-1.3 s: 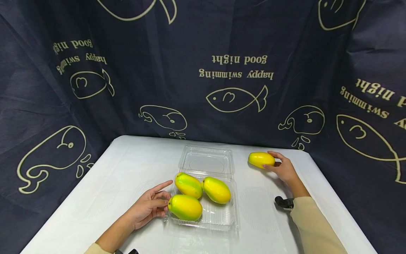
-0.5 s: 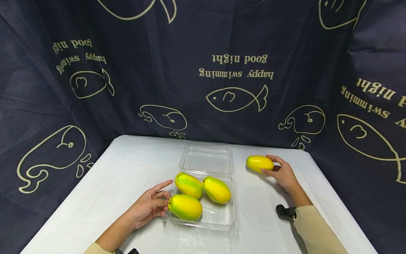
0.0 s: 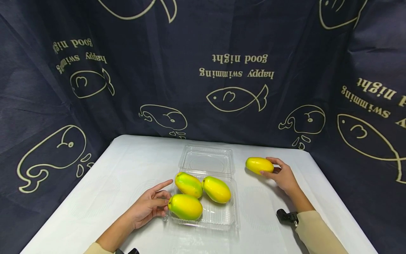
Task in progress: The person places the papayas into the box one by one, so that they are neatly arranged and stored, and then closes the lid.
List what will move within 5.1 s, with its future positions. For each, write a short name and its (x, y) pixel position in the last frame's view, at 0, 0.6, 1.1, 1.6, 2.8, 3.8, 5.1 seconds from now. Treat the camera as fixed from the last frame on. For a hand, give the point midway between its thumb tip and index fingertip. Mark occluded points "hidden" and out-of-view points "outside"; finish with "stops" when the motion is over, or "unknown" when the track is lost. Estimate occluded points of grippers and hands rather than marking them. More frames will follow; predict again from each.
yellow papaya: (259, 166) (259, 170) (259, 173) (259, 177) (257, 185) (256, 190) (251, 196)
right hand: (265, 165) (266, 170) (265, 174) (264, 178) (263, 187) (262, 192) (257, 197)

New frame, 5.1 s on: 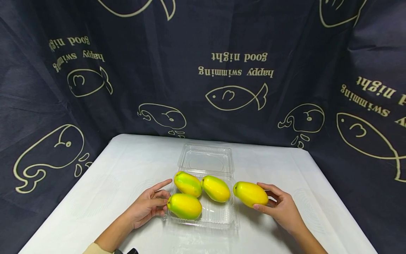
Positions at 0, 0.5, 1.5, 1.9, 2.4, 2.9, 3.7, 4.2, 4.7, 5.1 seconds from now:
yellow papaya: (251, 195) (248, 196) (243, 200) (241, 201) (237, 201) (233, 202) (227, 203) (223, 204) (220, 204) (219, 206)
right hand: (257, 196) (254, 197) (248, 200) (246, 201) (242, 202) (239, 203) (234, 204) (229, 204) (227, 205) (225, 206)

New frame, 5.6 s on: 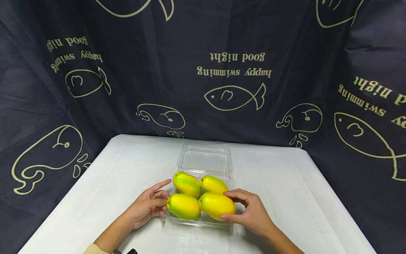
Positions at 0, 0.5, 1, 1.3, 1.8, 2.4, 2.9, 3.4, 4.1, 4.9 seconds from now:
right hand: (223, 207) (221, 208) (219, 208) (219, 207) (217, 208) (218, 210) (218, 212) (218, 212) (227, 198) (237, 177)

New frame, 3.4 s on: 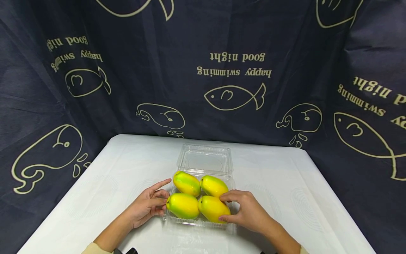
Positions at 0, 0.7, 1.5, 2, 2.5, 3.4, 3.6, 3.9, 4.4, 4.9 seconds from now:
left hand: (169, 191) (169, 186) (170, 171) (173, 170) stops
right hand: (218, 212) (227, 197) (237, 176) (238, 173) (235, 175) stops

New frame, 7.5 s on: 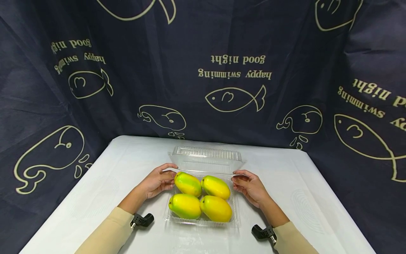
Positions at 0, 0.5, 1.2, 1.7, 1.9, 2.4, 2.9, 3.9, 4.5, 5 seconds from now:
clear plastic box with hinged lid: (204, 188) (204, 196) (203, 196) stops
left hand: (177, 173) (176, 174) (175, 172) (176, 173) (175, 175) (172, 184) (170, 191) (171, 203) (169, 207) (168, 213)
right hand: (234, 178) (234, 179) (235, 178) (235, 179) (236, 180) (237, 186) (238, 194) (236, 208) (236, 213) (237, 218)

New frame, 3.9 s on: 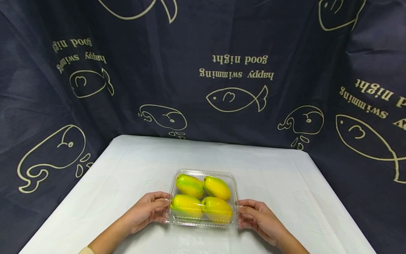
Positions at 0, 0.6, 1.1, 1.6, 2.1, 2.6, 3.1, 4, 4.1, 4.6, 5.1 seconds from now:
left hand: (172, 202) (170, 206) (169, 213) (168, 218) (168, 220) (168, 221) (169, 218) stops
right hand: (238, 208) (237, 213) (238, 218) (239, 223) stops

